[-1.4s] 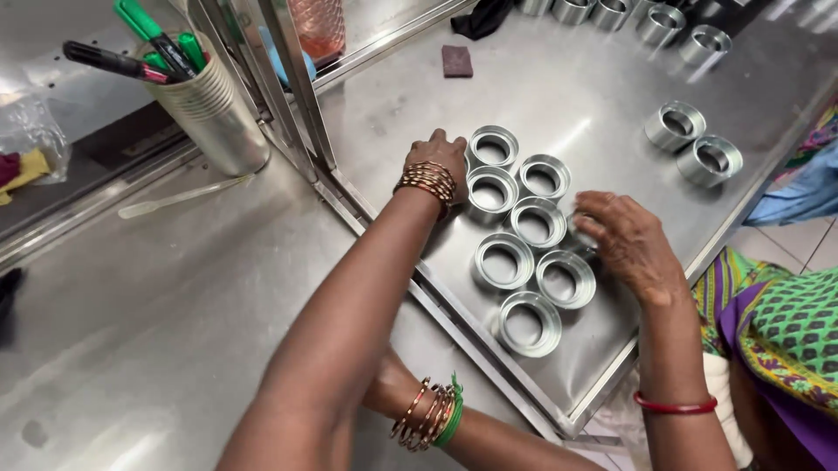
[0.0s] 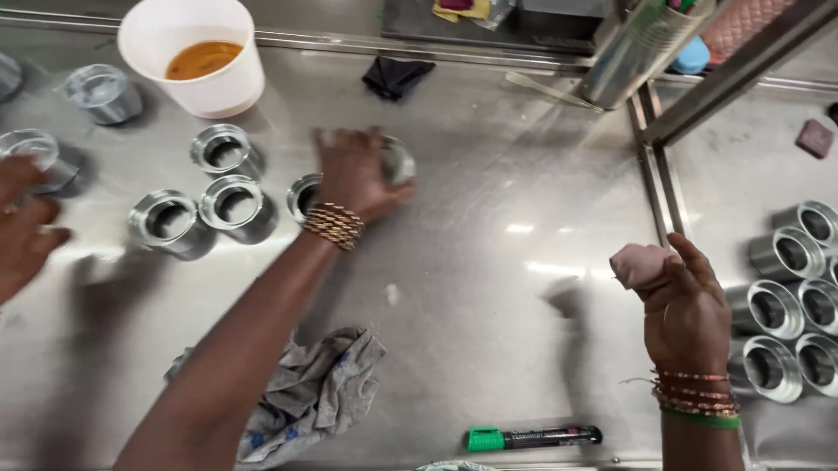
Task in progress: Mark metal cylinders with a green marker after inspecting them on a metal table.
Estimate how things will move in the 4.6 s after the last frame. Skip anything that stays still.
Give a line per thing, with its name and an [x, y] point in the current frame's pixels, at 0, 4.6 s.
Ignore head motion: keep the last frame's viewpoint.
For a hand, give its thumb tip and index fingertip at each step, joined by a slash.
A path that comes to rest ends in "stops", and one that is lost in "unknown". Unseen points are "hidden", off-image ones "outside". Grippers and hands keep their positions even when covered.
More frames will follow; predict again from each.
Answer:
small pink cloth: [640, 266] [531, 210]
left hand: [413, 191]/[378, 139] [291, 230]/[278, 215]
right hand: [677, 258]/[669, 233] [769, 310]/[754, 252]

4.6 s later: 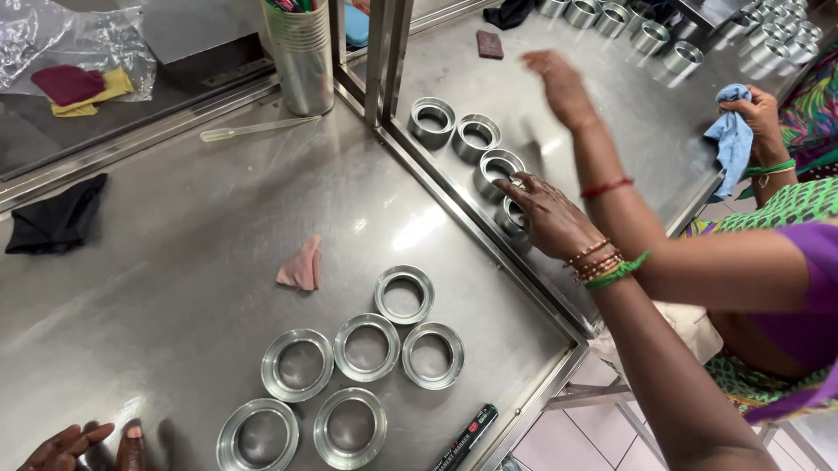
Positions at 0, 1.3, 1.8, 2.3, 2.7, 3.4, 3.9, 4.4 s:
black marker pen: [466, 440] [466, 440] [466, 440] [466, 440] [466, 440] [464, 436] [512, 279] [433, 279]
bunch of three metal cylinders: [496, 173] [488, 153] [374, 203] [347, 257] stops
metal cylinder: [432, 122] [432, 122] [432, 122] [440, 120] [479, 215] [450, 272] stops
left hand: [69, 437]/[36, 434] [81, 399]/[75, 389] [158, 409]/[126, 398] [159, 410]/[127, 400] [178, 407]/[146, 398] outside/[383, 462] outside outside
right hand: [529, 215]/[494, 178] [502, 159]/[493, 141] [386, 199]/[375, 182] [456, 141]/[445, 123] [489, 233]/[485, 214] [475, 462]/[460, 437] [459, 323]/[448, 333] [387, 303]/[398, 324]

